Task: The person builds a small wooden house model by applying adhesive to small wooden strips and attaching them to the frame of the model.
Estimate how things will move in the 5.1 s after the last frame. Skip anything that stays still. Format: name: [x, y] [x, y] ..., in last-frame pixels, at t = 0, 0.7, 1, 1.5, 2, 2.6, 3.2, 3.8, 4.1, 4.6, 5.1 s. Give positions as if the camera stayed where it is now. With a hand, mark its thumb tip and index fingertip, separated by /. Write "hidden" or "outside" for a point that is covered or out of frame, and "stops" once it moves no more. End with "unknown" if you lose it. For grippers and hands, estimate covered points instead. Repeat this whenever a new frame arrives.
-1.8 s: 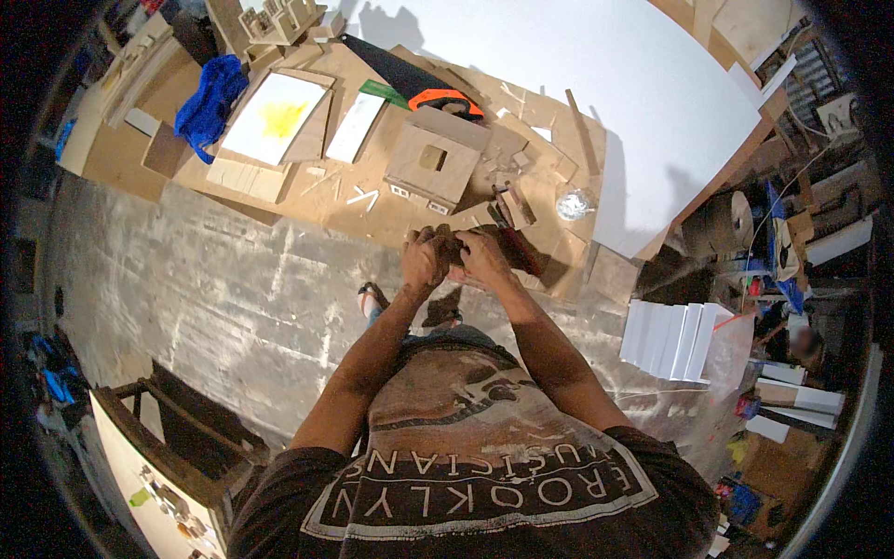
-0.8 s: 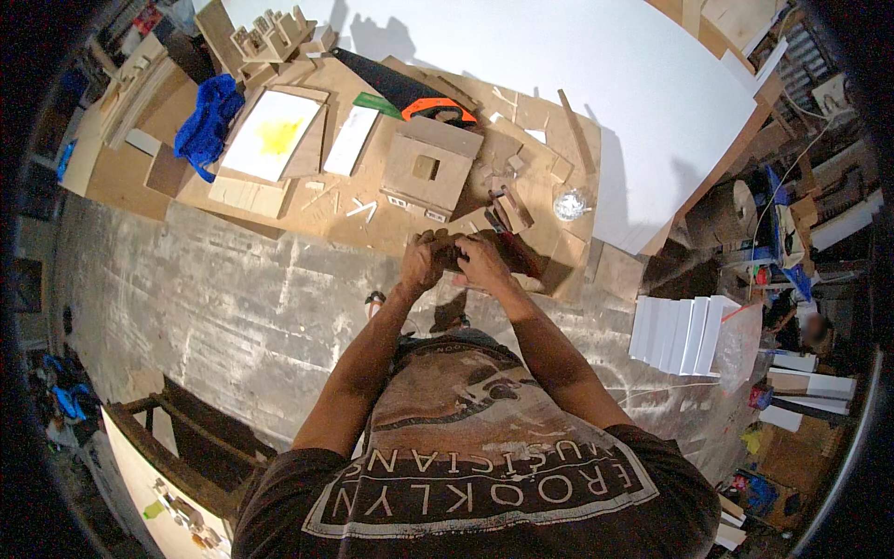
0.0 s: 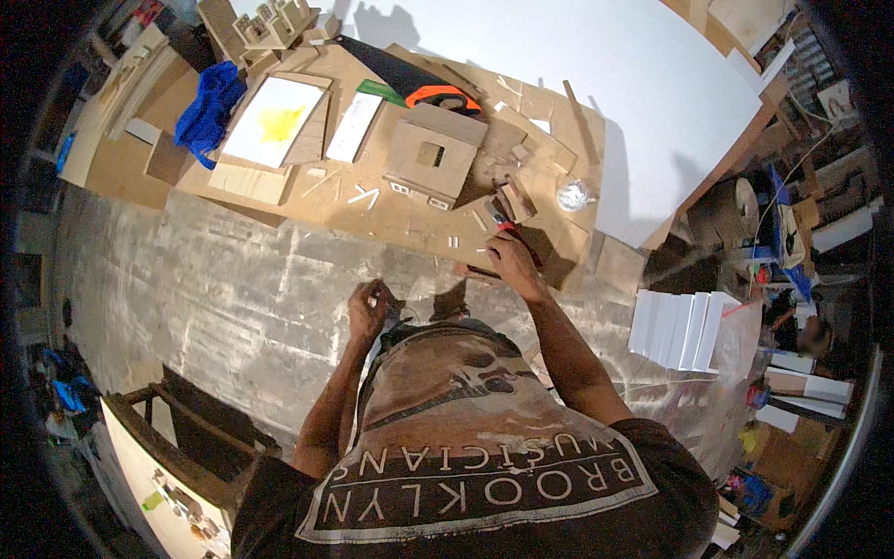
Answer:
tiny white strip: [482, 250] [457, 232] [458, 231] [458, 230] [464, 237] [330, 233] [283, 235] [287, 228] [298, 214] [333, 211] [405, 238]
thin pale wooden strip: [338, 190] [338, 190] [338, 190] [338, 190] [338, 190] [338, 190] [349, 187] [317, 201] [309, 207] [334, 213] [417, 243]
left hand: [385, 295]/[382, 281] [355, 346]/[350, 339] [353, 355]/[349, 348] [348, 326]/[346, 331] [350, 217]/[349, 220] [332, 236]/[336, 237] [284, 242]/[283, 227] [287, 235]/[288, 220] [297, 217]/[303, 207] [328, 213]/[333, 206] [407, 236]/[406, 231]
right hand: [490, 253]/[489, 244] [466, 233]/[465, 226] [472, 231]/[469, 223] [467, 230]/[468, 226] [473, 244]/[476, 236] [357, 225]/[357, 223] [356, 194]/[361, 194] [332, 206]/[335, 205] [328, 212]/[329, 209] [352, 223]/[351, 217] [424, 250]/[426, 241]

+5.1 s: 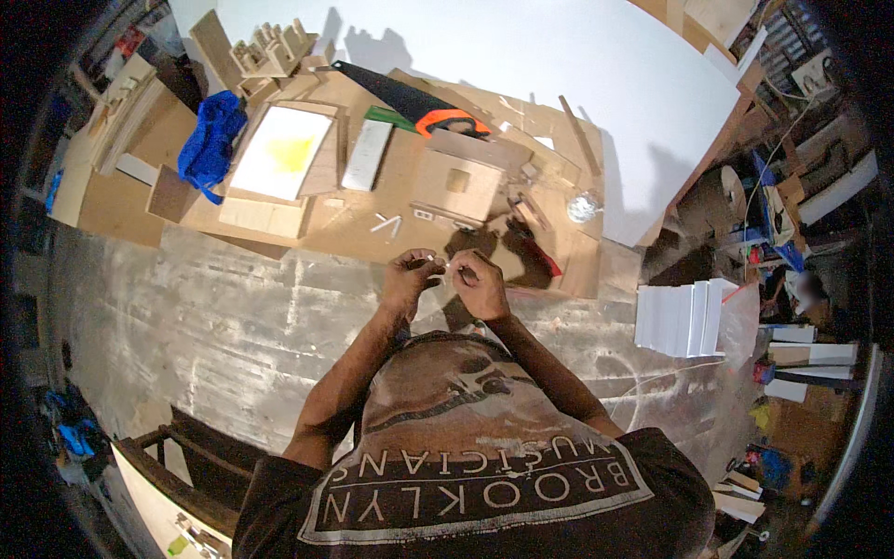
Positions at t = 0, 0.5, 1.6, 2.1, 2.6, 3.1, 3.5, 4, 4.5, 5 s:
tiny white strip: [434, 263] [491, 288] [377, 267] [351, 258] [403, 252] [458, 263] [491, 277] [490, 302] [481, 290] [468, 280]
thin pale wooden strip: [450, 267] [504, 290] [424, 243] hidden hidden hidden hidden hidden hidden hidden
short white strip: [394, 229] [394, 229] [394, 229] [402, 241] [411, 253] [464, 264] [493, 279] [498, 303] [504, 273] [510, 259]
left hand: [437, 261]/[435, 257] [495, 290]/[493, 287] [376, 272]/[374, 265] [350, 261]/[350, 253] [400, 256]/[400, 250] [458, 266]/[456, 259] [491, 281]/[490, 274] [496, 303]/[493, 298] [483, 294]/[481, 288] [470, 288]/[464, 278]
right hand: [454, 274]/[457, 264] [503, 293]/[504, 290] [434, 257]/[429, 244] [401, 238]/[396, 228] [418, 257]/[415, 250] [474, 272]/[470, 262] [503, 284]/[501, 275] [509, 307]/[507, 302] [508, 282]/[509, 277] [521, 265]/[518, 260]

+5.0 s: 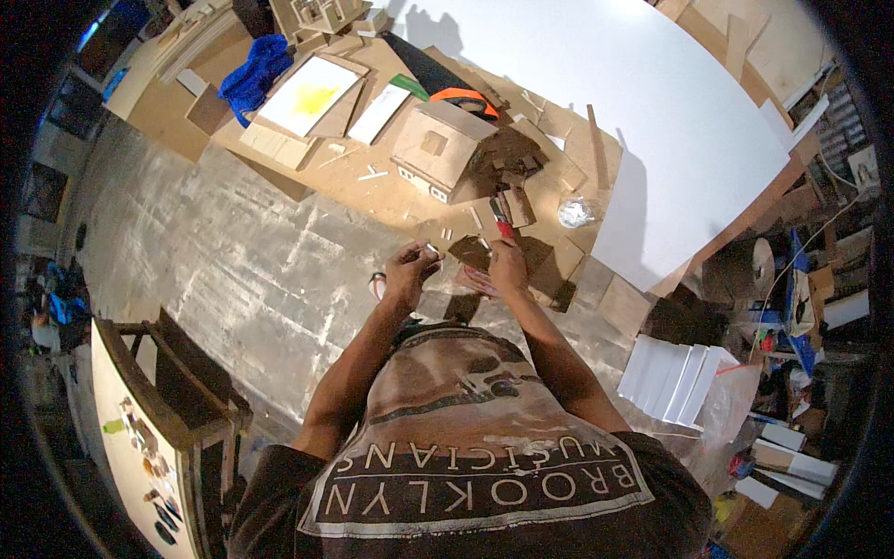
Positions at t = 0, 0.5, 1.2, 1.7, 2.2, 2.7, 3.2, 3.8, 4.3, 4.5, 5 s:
hand saw with orange and black handle: [437, 77] [437, 77] [437, 77] [437, 77] [437, 77] [437, 77] [437, 75] [464, 37] [461, 53] [441, 68] [429, 95]
left hand: [430, 256]/[429, 246] [440, 259]/[441, 257] [402, 253]/[402, 252] [325, 390]/[328, 393] [341, 375]/[341, 381] [348, 400]/[345, 404] [369, 430]/[367, 434] [363, 419]/[362, 422] [362, 429]/[362, 434] [366, 423]/[365, 426] [372, 433]/[367, 438]
right hand: [492, 251]/[490, 246] [455, 262]/[456, 253] [528, 196]/[526, 193] [528, 144]/[534, 131] [556, 137]/[558, 125] [501, 151]/[495, 142] [472, 114]/[484, 102] [514, 48]/[514, 52] [527, 72]/[528, 75] [523, 98]/[520, 93] [499, 111]/[500, 111]

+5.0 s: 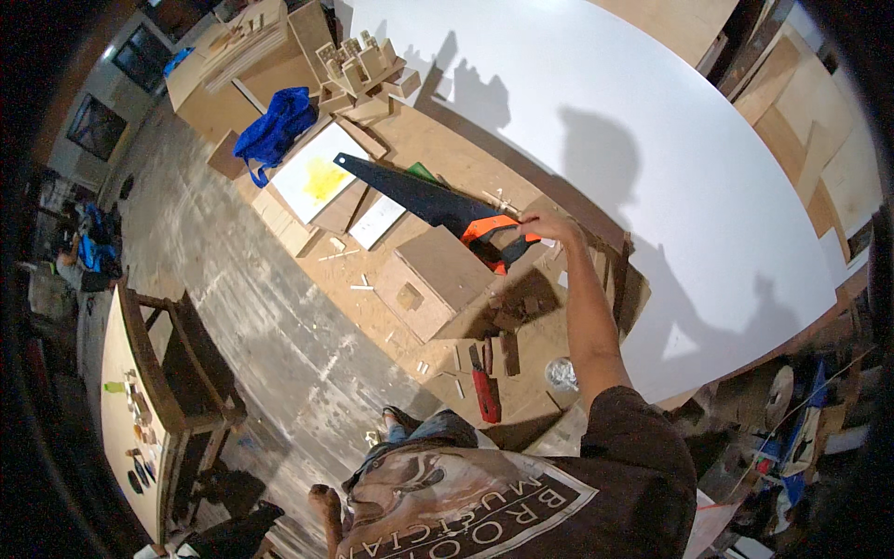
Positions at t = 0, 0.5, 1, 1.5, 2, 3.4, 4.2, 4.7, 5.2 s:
long white strip: hidden hidden [511, 193] [557, 228] [444, 374] [451, 372] [445, 379] [454, 383] [442, 388]
left hand: [330, 491]/[325, 493] [336, 503]/[332, 507] [306, 446]/[303, 450] [317, 330]/[316, 326] [350, 309]/[359, 305] [421, 367]/[432, 361] [429, 358]/[437, 350] stops
right hand: [523, 225]/[526, 223] [501, 188]/[511, 184] [532, 176]/[531, 176] [584, 222]/[584, 216] [485, 387]/[490, 385] [470, 382]/[470, 379] [464, 393]/[468, 387] [465, 391]/[470, 387] [457, 400]/[462, 398]

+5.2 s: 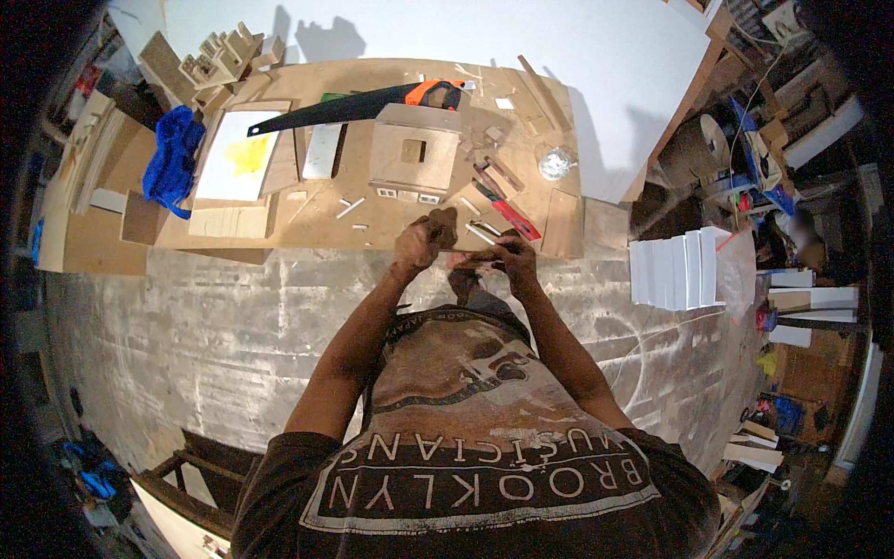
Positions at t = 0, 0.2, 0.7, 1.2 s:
long white strip: [483, 235] [488, 236] [473, 231] [459, 225]
right hand: [498, 247]/[500, 243] [498, 248]/[500, 245] [489, 237]/[487, 232] [478, 229]/[473, 226]

